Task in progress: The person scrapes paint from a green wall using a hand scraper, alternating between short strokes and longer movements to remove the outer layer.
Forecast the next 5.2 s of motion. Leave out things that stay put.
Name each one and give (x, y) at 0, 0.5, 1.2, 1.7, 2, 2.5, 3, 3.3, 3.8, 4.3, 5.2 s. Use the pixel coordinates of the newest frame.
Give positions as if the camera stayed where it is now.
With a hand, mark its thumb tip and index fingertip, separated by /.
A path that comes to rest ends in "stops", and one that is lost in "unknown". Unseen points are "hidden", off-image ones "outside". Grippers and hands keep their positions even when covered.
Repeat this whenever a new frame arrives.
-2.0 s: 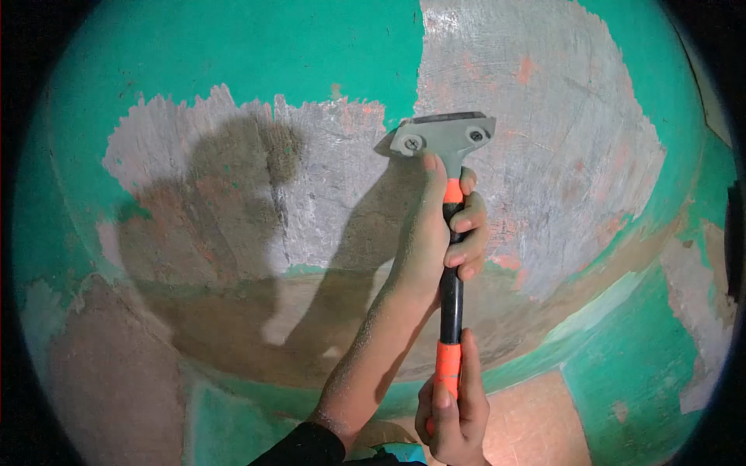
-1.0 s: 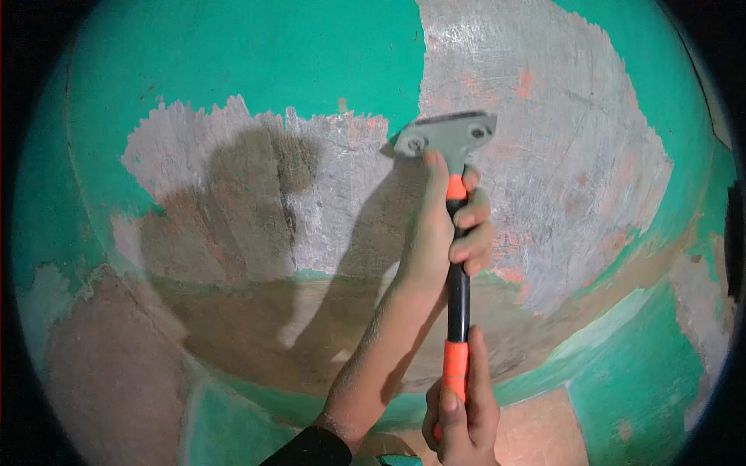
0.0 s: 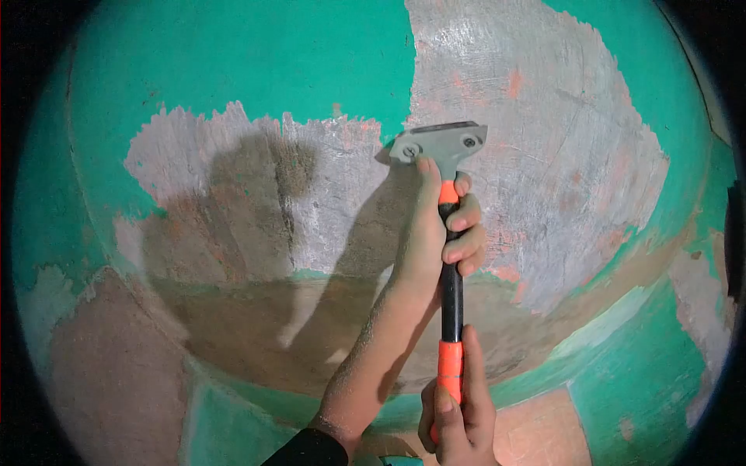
hand scraper with orange and black handle: (451, 275) (454, 256) (458, 259) (460, 252) (461, 255) (467, 245) (469, 244) (472, 236) (473, 233) (475, 239) (481, 216)
left hand: (413, 150)/(467, 188) (409, 124)/(466, 162) (416, 132)/(467, 165) (410, 123)/(463, 157) (415, 127)/(469, 162) (419, 118)/(470, 156) (418, 111)/(471, 148) (422, 103)/(473, 137) (423, 96)/(472, 132) (428, 102)/(476, 138) (424, 82)/(472, 116)
right hand: (444, 398)/(469, 335) (450, 387)/(477, 318) (452, 387)/(481, 319) (454, 388)/(483, 320) (456, 388)/(487, 315) (467, 387)/(489, 310) (467, 392)/(491, 313) (475, 389)/(500, 304) (476, 387)/(502, 296) (477, 383)/(500, 294) (497, 379)/(514, 279)

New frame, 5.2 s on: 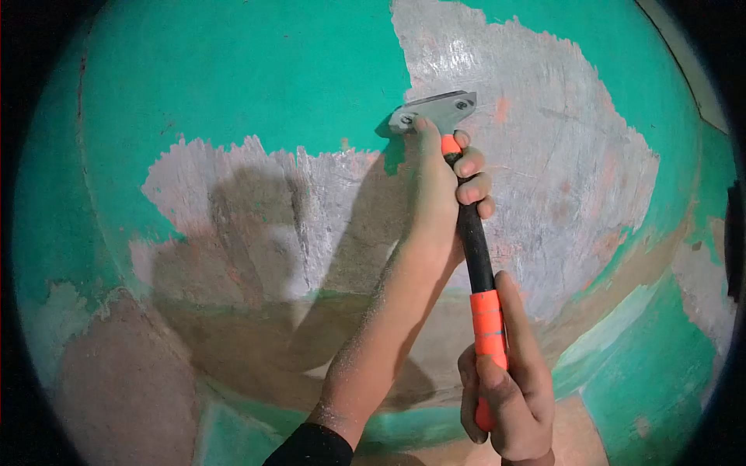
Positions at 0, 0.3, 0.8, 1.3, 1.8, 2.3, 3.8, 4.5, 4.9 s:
hand scraper with orange and black handle: (472, 231) (472, 222) (476, 220) (476, 199) (483, 187) (484, 187) (483, 164) (484, 161) (468, 115)
left hand: (419, 119)/(461, 145) (415, 105)/(460, 131) (414, 107)/(460, 133) (417, 90)/(460, 111) (423, 83)/(465, 101) (427, 82)/(464, 100) (417, 60)/(458, 81) (420, 58)/(456, 79) (390, 23)/(436, 39)
right hand: (493, 360)/(505, 282) (494, 357)/(509, 274) (500, 358)/(513, 273) (510, 352)/(509, 266) (519, 347)/(520, 254) (525, 334)/(525, 245) (530, 322)/(531, 223) (542, 316)/(530, 219) (529, 277)/(516, 186)

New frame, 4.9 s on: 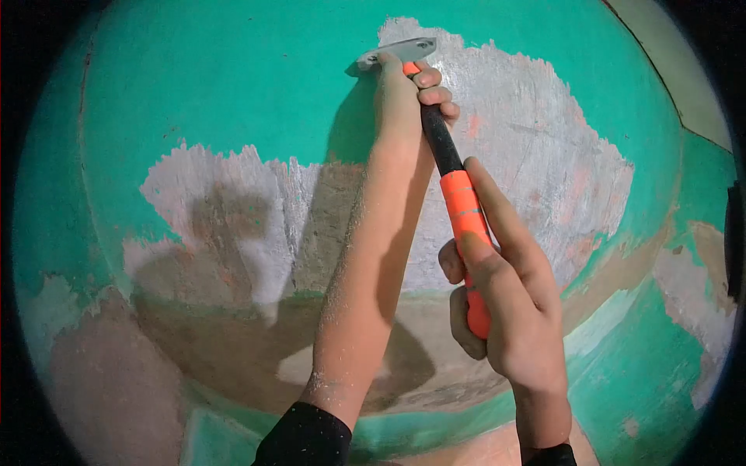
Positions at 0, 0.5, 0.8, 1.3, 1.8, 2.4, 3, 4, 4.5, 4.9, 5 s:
hand scraper with orange and black handle: (437, 133) (438, 149) (440, 134) (443, 145) (438, 129) (437, 127) (434, 98) (439, 96) (422, 242) (404, 314) (404, 315)
left hand: (377, 51)/(415, 66) (392, 65)/(424, 80) (383, 56)/(420, 71) (393, 66)/(423, 83) (403, 57)/(422, 71) (405, 50)/(418, 64) (407, 38)/(420, 46) (388, 30)/(423, 45) (384, 141)/(421, 171) (375, 230)/(408, 258) (377, 234)/(410, 262)
right hand: (481, 258)/(476, 190) (477, 272)/(474, 199) (486, 262)/(478, 188) (489, 267)/(478, 186) (486, 248)/(473, 171) (486, 234)/(473, 160) (493, 206)/(469, 141) (496, 197)/(478, 143) (436, 345)/(445, 290) (398, 403)/(420, 358) (398, 405)/(420, 363)

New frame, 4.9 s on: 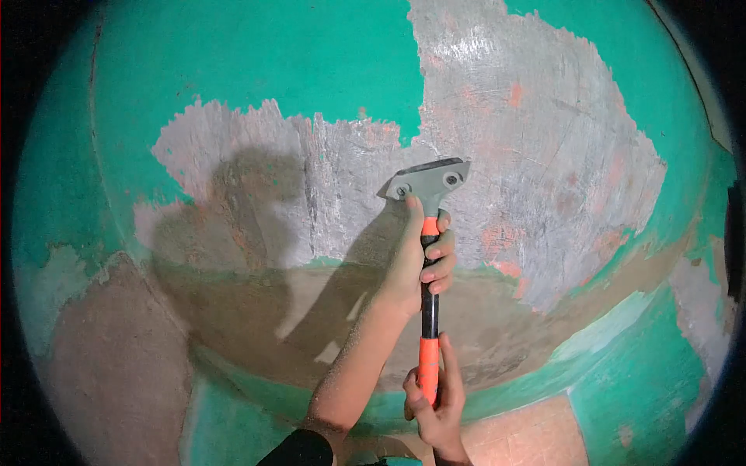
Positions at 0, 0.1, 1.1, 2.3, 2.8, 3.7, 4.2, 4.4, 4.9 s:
hand scraper with orange and black handle: (430, 291) (430, 292) (434, 266) (439, 274) (437, 269) (445, 272) (444, 270) stops
left hand: (406, 196)/(440, 229) (407, 201)/(442, 234) (407, 177)/(445, 207) (411, 183)/(448, 216) (411, 176)/(447, 210) (416, 175)/(452, 209) (417, 174)/(454, 210) (418, 167)/(456, 204) (419, 166)/(455, 203)
right hand: (414, 388)/(442, 340) (413, 390)/(441, 345) (430, 369)/(447, 328) (429, 373)/(453, 327) (432, 366)/(453, 321) (438, 372)/(461, 321) (437, 371)/(460, 318) (438, 370)/(462, 315) (430, 374)/(457, 319)

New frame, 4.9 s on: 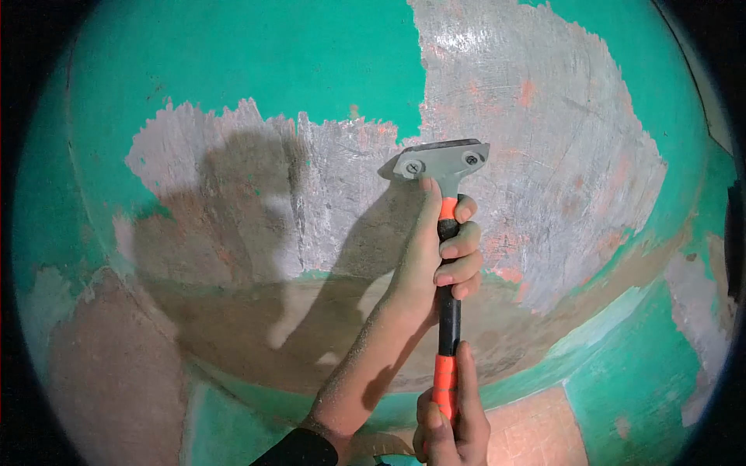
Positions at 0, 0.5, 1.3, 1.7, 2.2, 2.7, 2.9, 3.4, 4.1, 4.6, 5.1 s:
hand scraper with orange and black handle: (449, 291) (444, 291) (458, 287) (457, 280) (461, 277) (455, 282) (457, 282) (457, 278) (455, 266) (455, 278) (458, 269)
left hand: (422, 175)/(463, 218) (422, 182)/(461, 227) (427, 170)/(470, 213) (425, 164)/(469, 207) (426, 160)/(472, 202) (425, 166)/(466, 205) (425, 163)/(467, 205) (424, 159)/(466, 199) (426, 142)/(466, 188) (428, 153)/(467, 199) (429, 145)/(470, 192)
right hand: (436, 407)/(465, 347) (435, 397)/(461, 343) (449, 396)/(476, 341) (443, 397)/(473, 338) (451, 401)/(479, 333) (438, 399)/(469, 339) (440, 399)/(472, 338) (444, 403)/(475, 337) (432, 393)/(470, 328) (430, 404)/(466, 338) (437, 393)/(471, 327)

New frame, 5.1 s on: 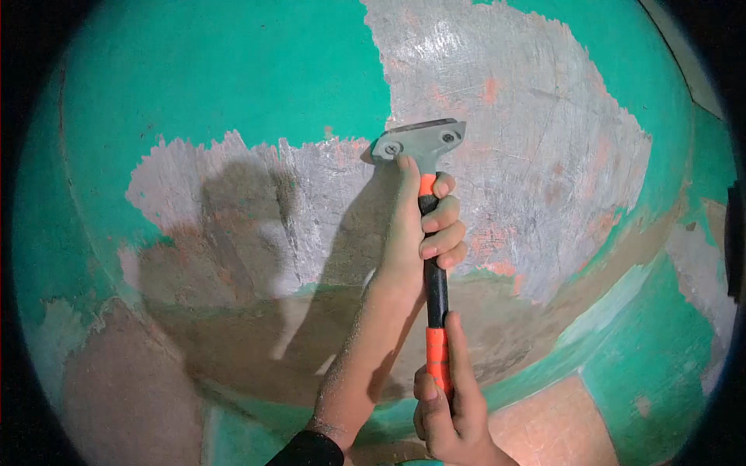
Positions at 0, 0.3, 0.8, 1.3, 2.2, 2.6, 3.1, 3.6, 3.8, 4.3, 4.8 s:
hand scraper with orange and black handle: (435, 266) (437, 260) (440, 260) (443, 243) (442, 246) (446, 262) (447, 243) (447, 211) (451, 242) (427, 292) (412, 285)
left hand: (396, 155)/(439, 193) (398, 149)/(441, 185) (402, 147)/(443, 184) (396, 136)/(442, 170) (398, 139)/(439, 170) (404, 146)/(445, 177) (403, 133)/(445, 164) (392, 98)/(441, 127) (405, 130)/(448, 164) (386, 201)/(430, 232) (375, 188)/(419, 221)
right hand: (429, 385)/(457, 320) (433, 384)/(459, 318) (437, 382)/(464, 314) (442, 381)/(469, 311) (438, 382)/(465, 311) (448, 387)/(472, 312) (450, 378)/(469, 303) (450, 359)/(474, 279) (452, 372)/(472, 300) (433, 389)/(444, 344) (418, 386)/(437, 345)

